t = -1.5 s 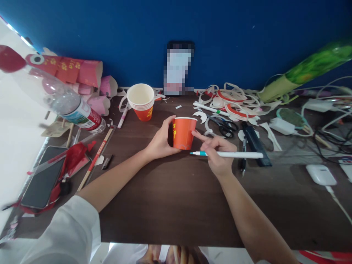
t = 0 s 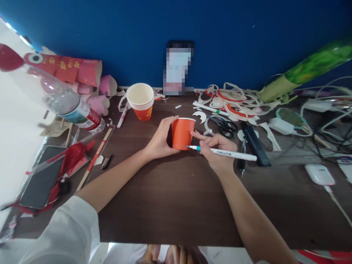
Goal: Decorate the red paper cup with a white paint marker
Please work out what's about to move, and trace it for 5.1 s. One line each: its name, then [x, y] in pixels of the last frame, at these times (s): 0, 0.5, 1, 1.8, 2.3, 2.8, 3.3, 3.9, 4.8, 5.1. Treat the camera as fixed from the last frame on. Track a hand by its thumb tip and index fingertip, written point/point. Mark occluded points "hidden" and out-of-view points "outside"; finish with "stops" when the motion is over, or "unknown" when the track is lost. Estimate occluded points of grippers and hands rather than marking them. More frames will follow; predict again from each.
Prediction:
right hand: [197, 141]/[210, 151] [200, 139]/[213, 152] [200, 142]/[212, 153] [198, 144]/[208, 154] [198, 141]/[207, 155] [202, 138]/[210, 154] [201, 140]/[210, 156] [236, 139]/[204, 135] [199, 141]/[213, 153] [198, 141]/[211, 153]

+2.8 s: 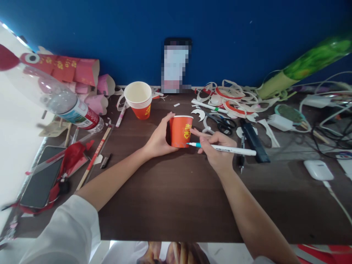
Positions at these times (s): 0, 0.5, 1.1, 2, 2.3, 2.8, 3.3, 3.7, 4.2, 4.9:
white paint marker with teal tip: [222, 148] [223, 149] [219, 152] [222, 150] [221, 150] [223, 149] [223, 150] [218, 149] [228, 152] [217, 154]
right hand: [200, 135]/[208, 151] [200, 138]/[209, 154] [234, 135]/[203, 132] [198, 139]/[211, 150] [196, 139]/[210, 150] [200, 135]/[212, 149] [200, 138]/[213, 151] [236, 131]/[206, 122] [217, 137]/[205, 142] [194, 141]/[202, 155]

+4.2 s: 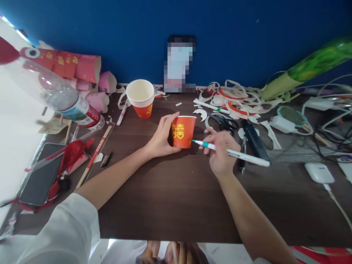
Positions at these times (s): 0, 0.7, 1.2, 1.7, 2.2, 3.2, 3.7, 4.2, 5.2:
white paint marker with teal tip: [230, 153] [219, 154] [220, 154] [223, 154] [224, 152] [235, 149] [213, 145] [217, 158] [211, 160]
left hand: [182, 147]/[180, 113] [182, 147]/[180, 113] [183, 147]/[180, 113] [182, 147]/[180, 113] [182, 147]/[180, 114] [182, 146]/[175, 112] [180, 144]/[176, 109] [185, 142]/[179, 114] [183, 140]/[182, 124]
right hand: [220, 137]/[207, 143] [196, 141]/[203, 156] [200, 137]/[204, 155] [202, 138]/[206, 156] [204, 136]/[207, 155] [242, 133]/[214, 138] [200, 137]/[204, 127] [193, 146]/[198, 148] [190, 148]/[193, 151]

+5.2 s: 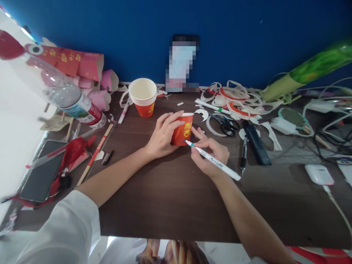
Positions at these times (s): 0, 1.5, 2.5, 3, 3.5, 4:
white paint marker with teal tip: [213, 160] [214, 158] [216, 157] [218, 158] [217, 155] [218, 155]
left hand: [185, 139]/[184, 123] [185, 140]/[183, 114] [186, 141]/[183, 113] [185, 139]/[183, 113] [186, 141]/[181, 111] [185, 140]/[181, 111]

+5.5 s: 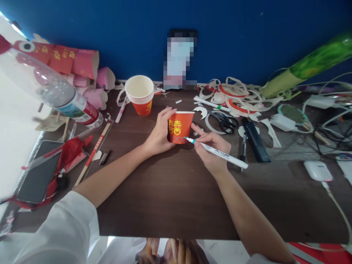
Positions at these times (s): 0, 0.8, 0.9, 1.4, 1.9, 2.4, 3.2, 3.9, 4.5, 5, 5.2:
white paint marker with teal tip: [216, 152] [220, 152] [217, 154] [218, 154] [217, 153] [214, 152] [220, 152] [220, 150] [223, 148] [223, 152] [224, 150]
right hand: [193, 142]/[197, 145] [196, 141]/[200, 146] [194, 144]/[198, 148] [195, 143]/[198, 147] [195, 143]/[198, 147] [192, 143]/[194, 145] [197, 140]/[202, 146] [197, 138]/[202, 145] [199, 138]/[204, 144] [199, 144]/[203, 148] [201, 139]/[206, 144]

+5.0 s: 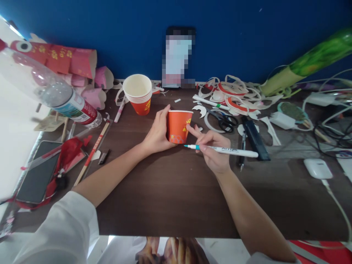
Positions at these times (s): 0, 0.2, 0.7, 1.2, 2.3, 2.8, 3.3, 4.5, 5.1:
white paint marker with teal tip: [221, 150] [223, 148] [217, 150] [220, 152] [215, 154] [217, 153] [220, 151] [220, 151] [224, 148]
right hand: [198, 143]/[202, 147] [199, 137]/[204, 142] [193, 140]/[198, 145] [195, 142]/[201, 148] [189, 147]/[196, 147] [191, 144]/[199, 147] [194, 143]/[201, 145] [195, 141]/[199, 145] [200, 140]/[204, 143]

